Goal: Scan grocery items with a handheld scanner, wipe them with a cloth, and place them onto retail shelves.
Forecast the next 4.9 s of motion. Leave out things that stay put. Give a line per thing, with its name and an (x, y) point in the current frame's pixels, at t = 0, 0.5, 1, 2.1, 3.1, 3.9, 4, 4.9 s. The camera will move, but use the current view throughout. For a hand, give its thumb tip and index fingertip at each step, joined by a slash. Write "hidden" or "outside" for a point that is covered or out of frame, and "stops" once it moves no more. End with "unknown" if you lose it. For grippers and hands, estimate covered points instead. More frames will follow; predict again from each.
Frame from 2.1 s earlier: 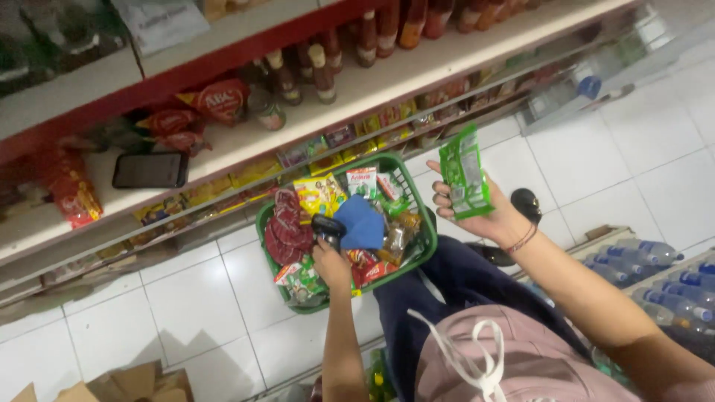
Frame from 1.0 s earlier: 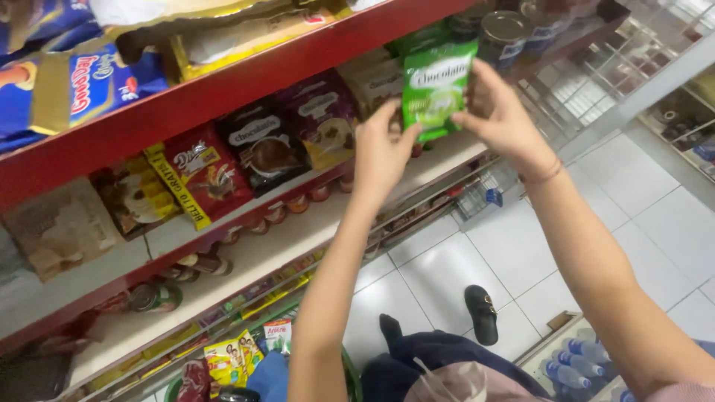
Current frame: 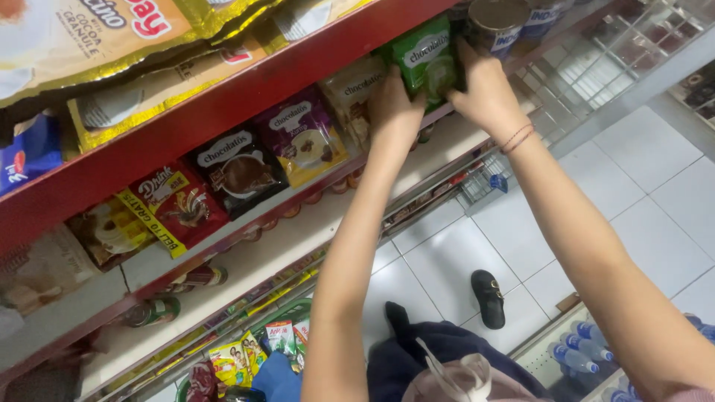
green Chocolatos sachet: (428, 64) (420, 82) hidden hidden hidden hidden hidden hidden
green Chocolatos sachet: (313, 352) (313, 352) (313, 352) (313, 352) (305, 358) outside outside hidden
blue cloth: (278, 379) (278, 379) (278, 379) outside outside outside outside outside
left hand: (422, 90)/(404, 76) (420, 179)/(406, 151) outside outside outside outside outside outside
right hand: (450, 88)/(454, 38) (444, 98)/(429, 63) (405, 204)/(400, 191) outside/(274, 400) (311, 383)/(304, 352) outside outside (370, 355)/(335, 354)

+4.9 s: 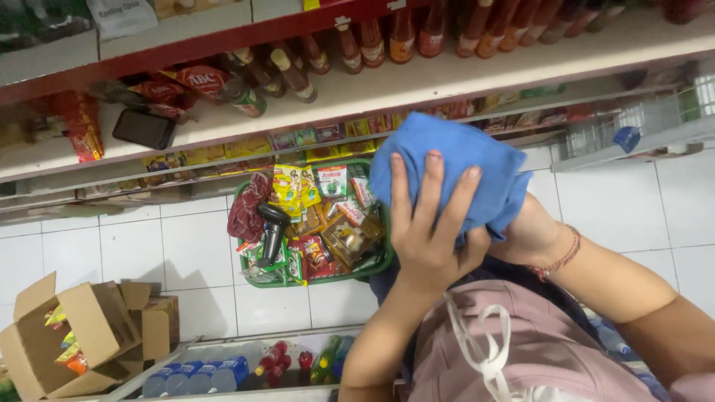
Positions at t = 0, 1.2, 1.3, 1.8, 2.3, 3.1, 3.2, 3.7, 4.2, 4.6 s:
green Chocolatos sachet: hidden (455, 171) (455, 173) (415, 198) (375, 223) (355, 205) (356, 209) (352, 228) (326, 220) (257, 224)
blue cloth: (452, 176) (448, 217) (440, 222) (352, 247) (225, 308) (270, 244) (267, 245) (264, 236) stops
red and white patterned cloth: (250, 207) (250, 207) (250, 207) (250, 207) (250, 207) (250, 207) (250, 207) (240, 200) (226, 240) (210, 236)
left hand: (478, 215)/(470, 172) (464, 247)/(483, 215) (462, 251)/(479, 220) (437, 236)/(406, 199) (355, 288)/(333, 258) (316, 265)/(320, 229) (308, 248)/(307, 221) (236, 207)/(232, 204) (244, 262)/(214, 232) (211, 257)/(203, 236)
right hand: (484, 171)/(440, 165) (492, 178)/(456, 174) (486, 177)/(455, 172) (447, 202)/(423, 207) (368, 230)/(343, 234) (351, 197)/(347, 187) (353, 203)/(351, 194) (354, 219)/(350, 211) (316, 234)/(313, 232) (252, 224)/(238, 214)

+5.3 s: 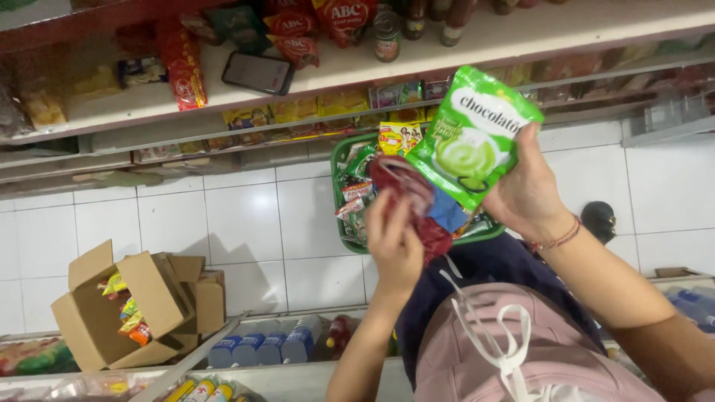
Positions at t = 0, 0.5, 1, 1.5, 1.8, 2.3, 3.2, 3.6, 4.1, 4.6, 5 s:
green Chocolatos sachet: (474, 137) (446, 154) (465, 169) (448, 186) (469, 172) (520, 160) (535, 147) (527, 148) (540, 149) (578, 160) (592, 167)
black handheld barcode scanner: (378, 192) (378, 192) (378, 192) (378, 192) (378, 192) (384, 185) (444, 252) (440, 245) (455, 247) (385, 177) (381, 178)
red and white patterned cloth: (409, 201) (412, 199) (410, 174) (392, 162) (365, 176) (350, 190) stops
left hand: (403, 222)/(406, 195) (422, 234)/(419, 214) (428, 208)/(422, 173) (398, 189)/(389, 158) (368, 171)/(356, 154) (393, 196)/(372, 182) (443, 290)/(443, 262) (439, 287)/(438, 265) (448, 288)/(449, 266) (399, 195)/(378, 176) (399, 191)/(374, 175)
right hand: (524, 120)/(468, 109) (453, 175)/(436, 151) (467, 175)/(437, 182) (475, 163)/(435, 165) (474, 187)/(460, 163) (517, 182)/(509, 148) (522, 181)/(518, 140) (517, 180)/(509, 143) (530, 178)/(528, 139) (660, 137)/(558, 115) (597, 146)/(556, 134)

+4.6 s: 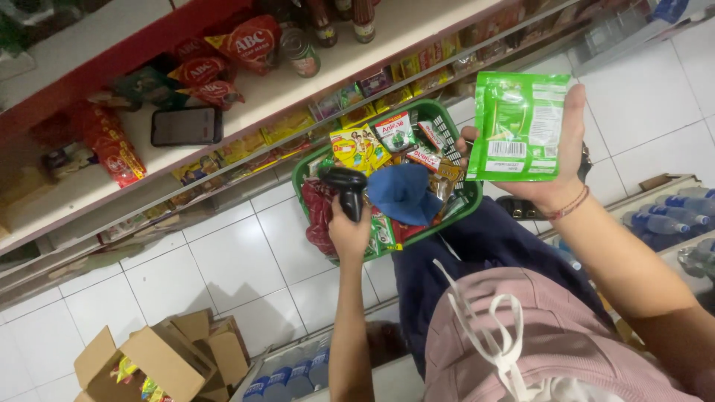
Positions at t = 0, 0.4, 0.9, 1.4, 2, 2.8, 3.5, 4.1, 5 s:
green Chocolatos sachet: (520, 126) (536, 125) (529, 70) outside outside outside outside hidden hidden
blue cloth: (403, 193) (403, 193) (403, 193) (403, 193) (403, 193) (403, 193) (403, 193) (403, 193) (420, 174)
left hand: (367, 205)/(340, 193) (368, 197)/(338, 190) (516, 53)/(508, 55) outside outside outside outside (450, 173)/(440, 163) (414, 195)/(402, 183)
right hand: (588, 81)/(486, 89) (534, 104)/(492, 102) (534, 100)/(534, 39) outside outside outside outside unknown

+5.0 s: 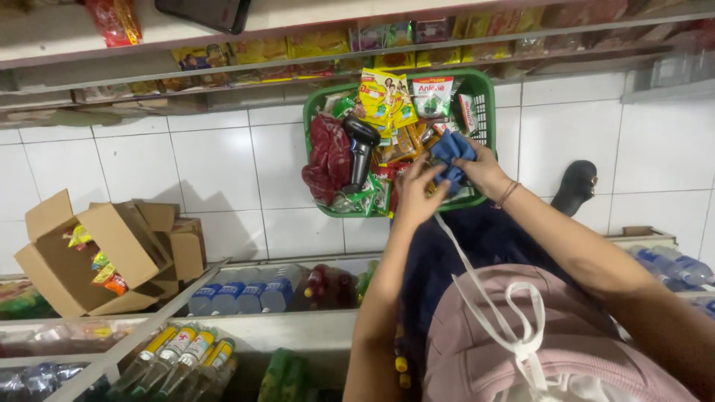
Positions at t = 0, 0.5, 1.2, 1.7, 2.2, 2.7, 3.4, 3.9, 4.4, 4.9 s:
black handheld barcode scanner: (361, 148) (362, 136) (434, 122) (435, 133) stops
blue cloth: (451, 160) (447, 125) (475, 125) (455, 145) (453, 143) (451, 150) (448, 163) (430, 159) (472, 148) (591, 154)
red and white patterned cloth: (327, 157) (326, 150) (405, 135) (406, 149) (403, 158) stops
green Milo sachet: hidden (340, 109) (340, 109) (340, 109) (337, 110) (348, 126) (503, 132) (588, 126) (624, 125) outside
left hand: (439, 180)/(431, 163) (375, 169)/(343, 138) (442, 161)/(412, 130) (401, 146)/(388, 127) (348, 139)/(348, 132) (329, 138)/(328, 138) (426, 156)/(419, 135) (411, 167)/(395, 140) (451, 161)/(451, 149) (579, 189)/(589, 141)
right hand: (451, 159)/(453, 137) (444, 128)/(456, 99) (472, 128)/(489, 105) (452, 154)/(463, 126) (448, 167)/(457, 128) (439, 169)/(461, 129) (507, 130)/(494, 123) (577, 116)/(558, 107) (586, 114)/(558, 109) (652, 168)/(581, 150)

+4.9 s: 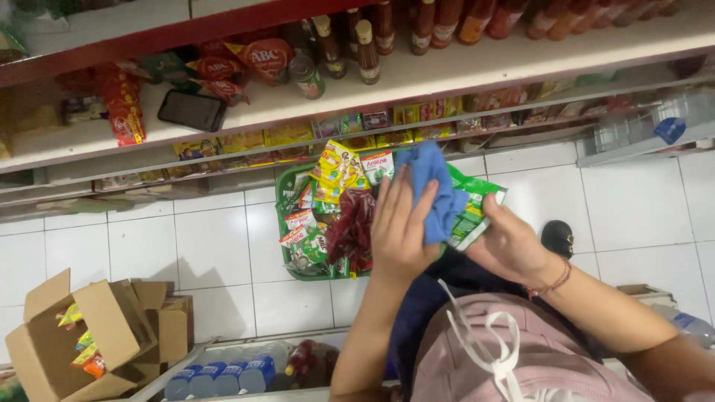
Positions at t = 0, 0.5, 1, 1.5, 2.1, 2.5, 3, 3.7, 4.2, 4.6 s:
blue cloth: (431, 190) (398, 220) (289, 208) (288, 237) (286, 235) (260, 196) (279, 199) (305, 200) (308, 222) (308, 222)
red and white patterned cloth: (352, 229) (352, 229) (352, 229) (352, 229) (352, 229) (352, 229) (352, 229) (352, 229) (353, 215) (389, 192)
green Milo sachet: (471, 209) (417, 184) (379, 209) (356, 181) (348, 180) (390, 207) (344, 155) (482, 174) (453, 176) hidden
left hand: (432, 217)/(425, 181) (423, 255)/(416, 216) (361, 247)/(335, 202) (341, 267)/(336, 230) (361, 254)/(360, 237) (383, 238)/(355, 172) (391, 238)/(378, 192) (351, 221)/(327, 184) (356, 224)/(339, 197) (407, 223)/(386, 196)
right hand: (484, 198)/(442, 191) (464, 194)/(417, 190) (407, 206)/(370, 202) (426, 169)/(397, 129) (405, 184)/(383, 162) (405, 200)/(372, 196) (427, 179)/(393, 165) (508, 170)/(493, 162) (478, 169)/(459, 161) (424, 203)/(399, 199)

